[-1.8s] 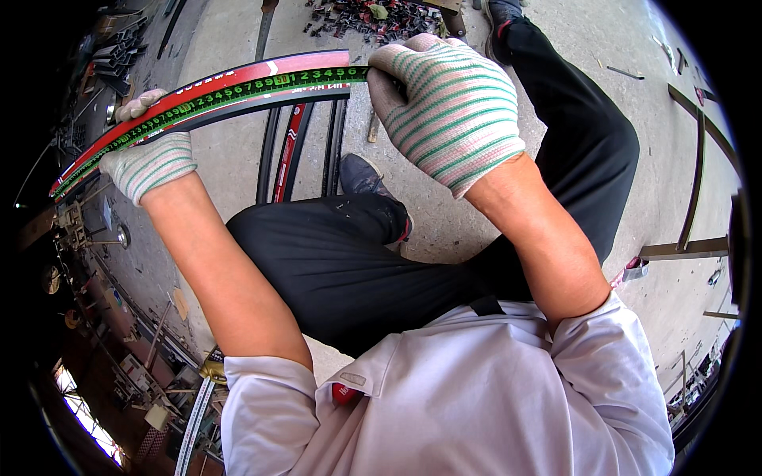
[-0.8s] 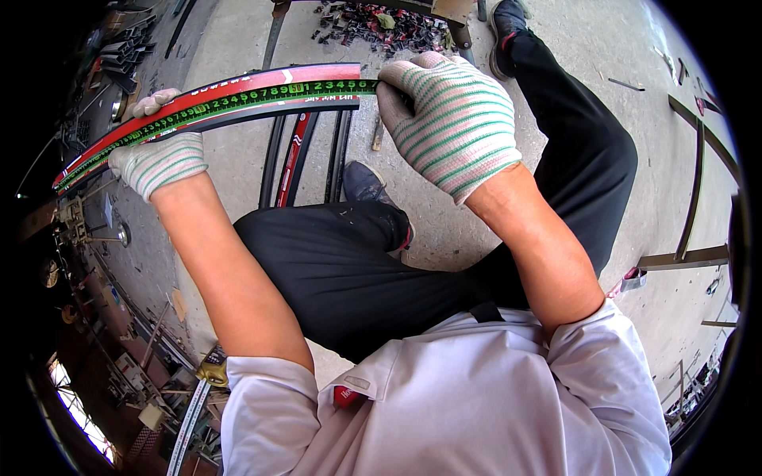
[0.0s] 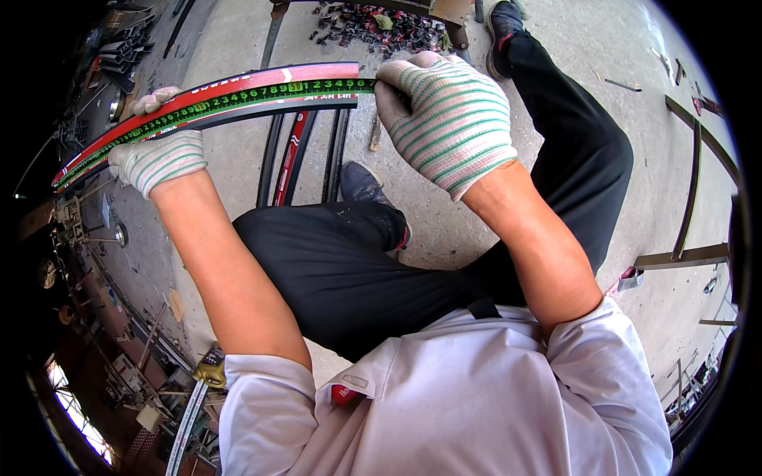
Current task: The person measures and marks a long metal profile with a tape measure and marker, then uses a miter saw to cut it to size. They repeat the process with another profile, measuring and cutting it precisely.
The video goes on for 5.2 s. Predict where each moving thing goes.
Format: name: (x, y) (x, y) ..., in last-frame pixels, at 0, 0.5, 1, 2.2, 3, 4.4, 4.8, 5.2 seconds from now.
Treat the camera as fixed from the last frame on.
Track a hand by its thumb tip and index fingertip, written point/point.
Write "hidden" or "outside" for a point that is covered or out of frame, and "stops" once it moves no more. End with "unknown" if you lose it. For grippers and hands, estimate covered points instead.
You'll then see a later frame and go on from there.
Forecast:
long red and black metal profile: (204, 95) (203, 96) (150, 136) (298, 11) (298, 110) (332, 109) stops
black tape measure with green blade: (276, 90) (308, 80) (331, 75) hidden (431, 174) stops
left hand: (114, 132)/(133, 119) (112, 138)/(132, 120) (88, 173)/(128, 122) (260, 66)/(267, 96) (289, 131)/(256, 115) (304, 151)/(321, 176) (305, 153)/(323, 168) (307, 154)/(324, 170)

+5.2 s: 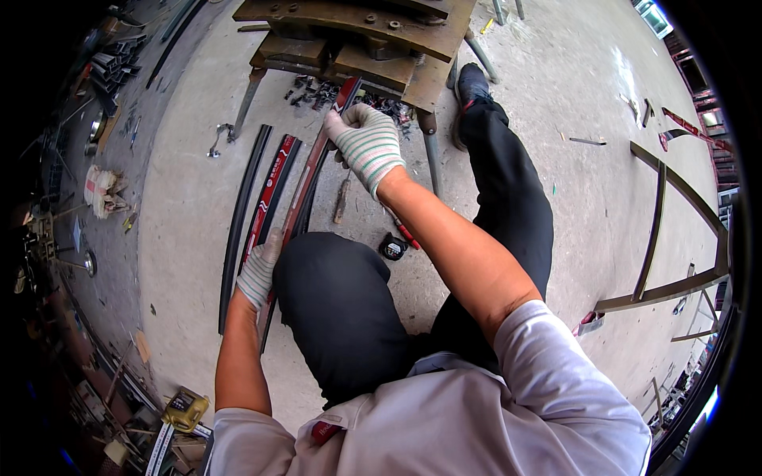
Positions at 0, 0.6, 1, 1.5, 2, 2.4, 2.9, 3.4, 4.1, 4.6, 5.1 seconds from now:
long red and black metal profile: (300, 194) (303, 195) (300, 195) (301, 195) (307, 194) (308, 202) (312, 210) (313, 208) (314, 204) (313, 205) (312, 196)
left hand: (275, 230)/(291, 243) (277, 227)/(292, 253) (275, 228)/(284, 257) (276, 228)/(288, 259) (282, 230)/(296, 260) (284, 237)/(298, 257) (310, 307)/(298, 294) (306, 306)/(294, 297) (305, 295)/(291, 287) (303, 291)/(290, 284) (305, 264)/(294, 256)
right hand: (327, 116)/(339, 133) (336, 113)/(341, 131) (334, 112)/(340, 131) (334, 112)/(341, 132) (334, 111)/(340, 134) (337, 104)/(341, 130) (338, 104)/(347, 130) (342, 104)/(349, 131) (344, 100)/(350, 123) (343, 99)/(349, 121) (340, 94)/(346, 119)

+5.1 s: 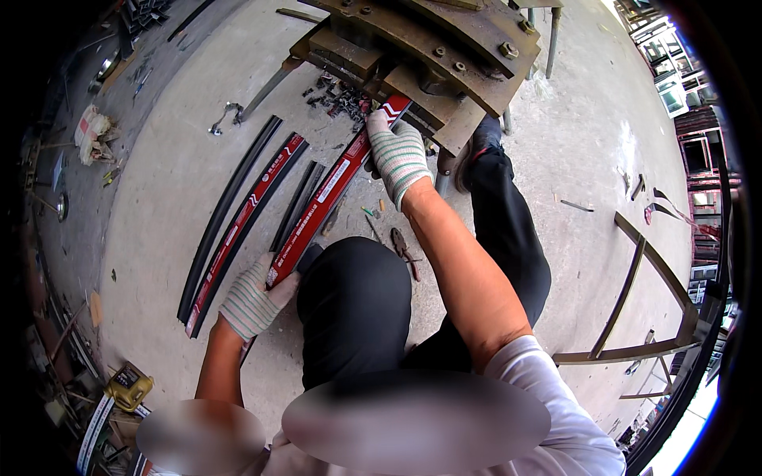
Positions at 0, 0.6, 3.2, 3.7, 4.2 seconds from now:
long red and black metal profile: (319, 207) (317, 200) (302, 221) (303, 227) (305, 234)
left hand: (296, 275)/(284, 263) (301, 256)/(292, 248) (303, 244)/(295, 237) (478, 140)/(451, 55) unknown
right hand: (376, 112)/(371, 137) (429, 174)/(421, 186) unknown

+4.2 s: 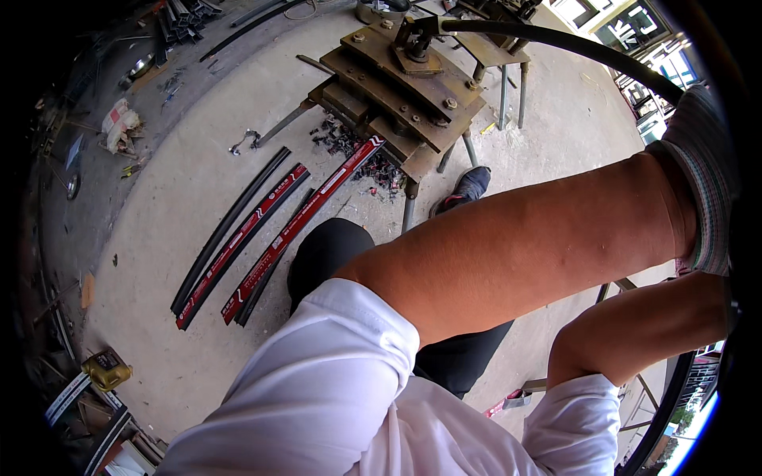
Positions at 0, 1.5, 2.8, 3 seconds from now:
long red and black metal profile: (290, 230) (290, 230) (310, 218) (294, 216)
long dark lever handle of the cutting press: (571, 44) (553, 192) hidden hidden
left hand: (703, 255)/(706, 192) (592, 325)/(599, 301) (318, 212)/(298, 206) (305, 213)/(288, 210)

